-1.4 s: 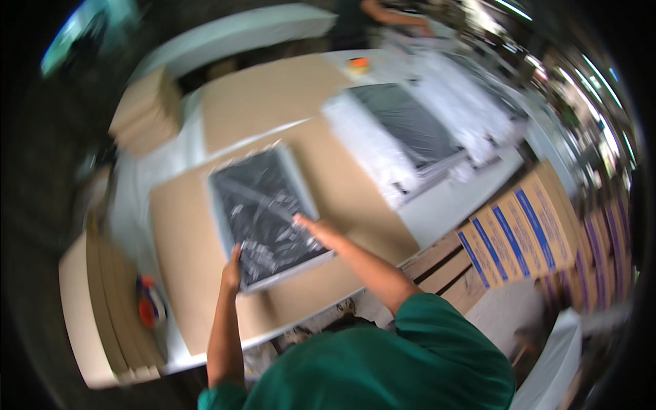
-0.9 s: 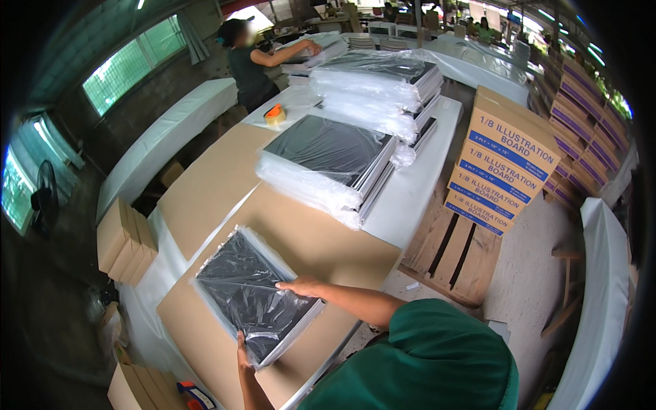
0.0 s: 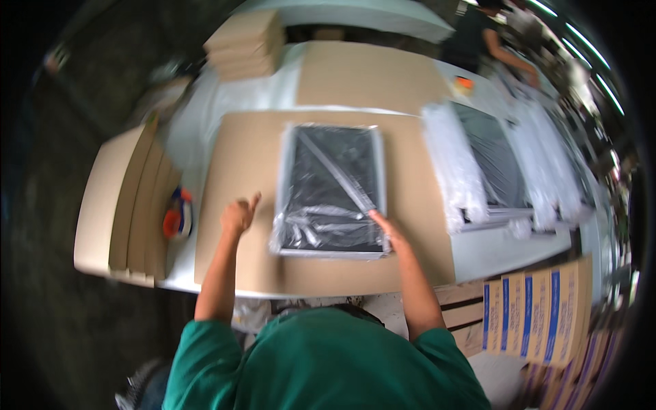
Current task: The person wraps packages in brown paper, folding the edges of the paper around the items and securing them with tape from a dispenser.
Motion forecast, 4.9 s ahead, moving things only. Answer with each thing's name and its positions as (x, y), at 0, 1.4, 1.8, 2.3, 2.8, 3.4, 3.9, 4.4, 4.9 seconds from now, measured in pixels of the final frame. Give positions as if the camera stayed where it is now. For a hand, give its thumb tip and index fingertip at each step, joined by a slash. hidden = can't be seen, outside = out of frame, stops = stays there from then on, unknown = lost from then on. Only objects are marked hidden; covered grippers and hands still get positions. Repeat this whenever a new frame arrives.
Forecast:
brown wrapping paper sheet: (264, 195) (263, 202) (263, 204) (264, 206) (265, 202) (396, 198) (393, 206) (247, 226) (252, 233)
left hand: (259, 199)/(246, 214) (226, 216)/(197, 216) (226, 216)/(198, 216) (225, 216)/(198, 215) (224, 216)/(204, 210) (207, 256)/(204, 252) (204, 268)/(201, 262) (194, 255)/(197, 252) (185, 241)/(195, 233)
right hand: (372, 213)/(369, 226) (377, 207)/(374, 215) (378, 207)/(375, 212) (379, 207)/(375, 213) (378, 209)/(373, 221) (360, 208)/(365, 231) (331, 268)/(326, 280) (281, 283)/(262, 294) (320, 282)/(301, 276)

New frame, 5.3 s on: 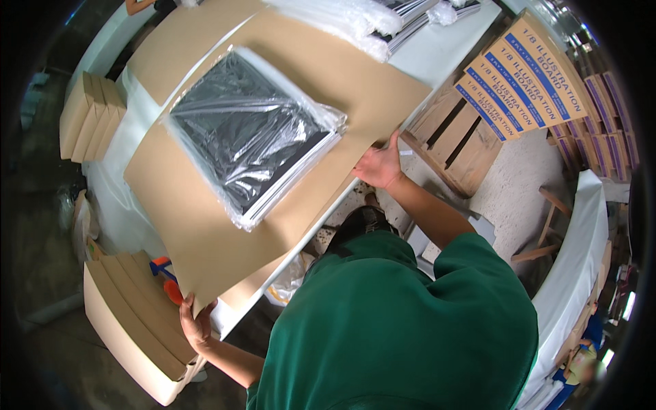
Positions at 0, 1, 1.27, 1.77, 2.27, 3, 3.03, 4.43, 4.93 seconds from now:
brown wrapping paper sheet: (215, 220) (313, 85) (304, 75) (273, 88) (251, 129) (249, 136) (248, 135) (263, 131) (252, 110)
left hand: (187, 297)/(192, 286) (168, 241)/(171, 248) (153, 214)/(160, 217) (216, 133)/(221, 124) (281, 116)/(282, 121) (185, 166)/(172, 170) (188, 163)/(175, 167) (230, 105)/(222, 110) (222, 116)/(221, 121)
right hand: (402, 130)/(348, 135) (318, 37)/(316, 41) (291, 39)/(294, 37) (252, 82)/(251, 84) (251, 83)/(248, 87) (263, 96)/(253, 102) (262, 94)/(251, 101) (249, 128)/(237, 117) (268, 85)/(275, 93)

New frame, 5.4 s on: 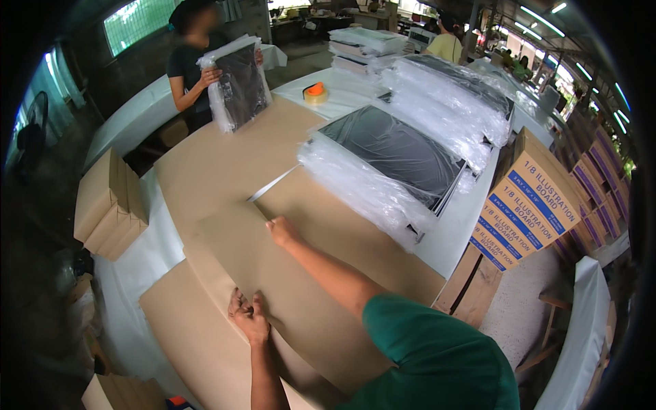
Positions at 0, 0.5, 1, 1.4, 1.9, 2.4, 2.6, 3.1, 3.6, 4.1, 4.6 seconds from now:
brown wrapping paper sheet: (282, 287) (275, 306) (278, 311) (281, 309) (279, 299) (275, 302) (267, 297) stops
left hand: (257, 297)/(259, 299) (256, 295)/(251, 293) (251, 296)/(237, 291) (289, 356)/(264, 348) (221, 303)/(214, 304) (201, 272)/(202, 274) (199, 274)/(191, 275) (216, 274)/(196, 270) stops
right hand: (266, 224)/(272, 228) (250, 275)/(248, 250) (252, 290)/(242, 267) (254, 300)/(243, 268) stops

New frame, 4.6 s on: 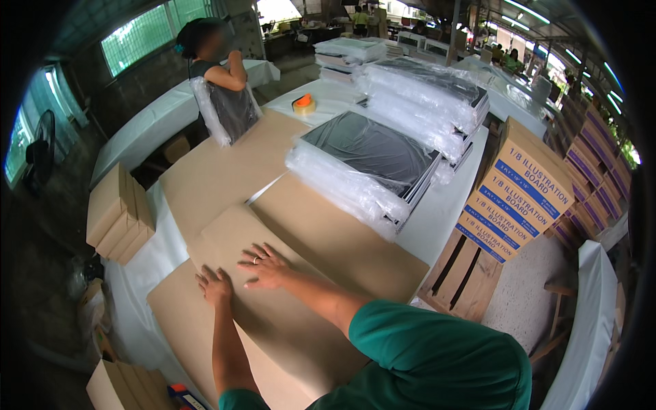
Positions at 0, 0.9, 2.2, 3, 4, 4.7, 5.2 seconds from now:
left hand: (218, 270)/(200, 268) (276, 334)/(254, 326) (201, 270)/(204, 273) (285, 372)/(270, 366) (200, 396)/(184, 404) stops

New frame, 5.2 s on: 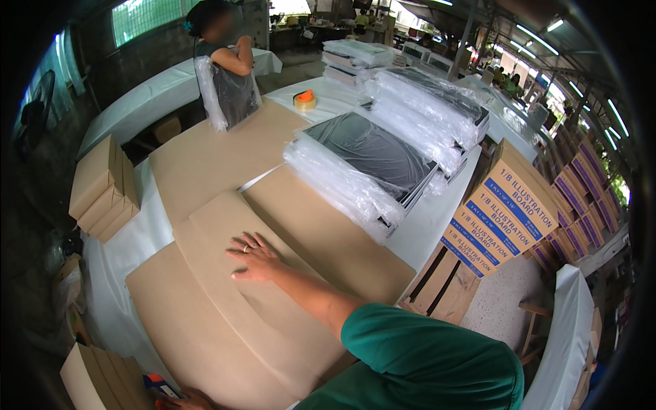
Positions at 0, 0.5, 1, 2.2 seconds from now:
orange and blue tape dispenser: (163, 391) (162, 391) (163, 391) (215, 273)
left hand: (178, 385)/(160, 395) (179, 385)/(160, 395) (177, 385)/(160, 395) (214, 259)/(201, 265)

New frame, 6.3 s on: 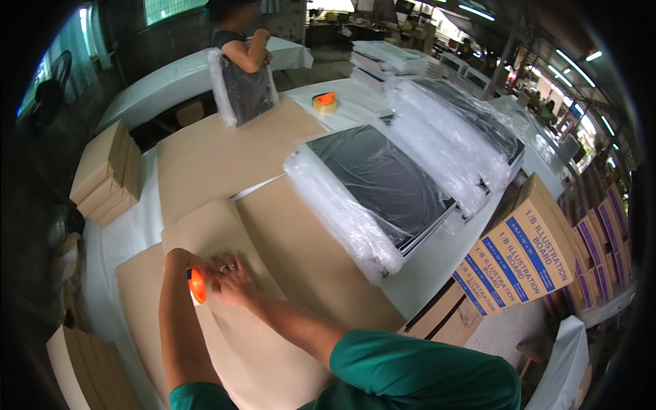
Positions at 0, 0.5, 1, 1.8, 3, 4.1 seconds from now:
orange and blue tape dispenser: hidden hidden (193, 298) (230, 386) (141, 373) (141, 373)
right hand: (214, 285)/(205, 265) (211, 291)/(200, 270) (209, 285)/(201, 267) (202, 299)/(199, 267) (242, 389)/(221, 376) (322, 319)/(318, 312)

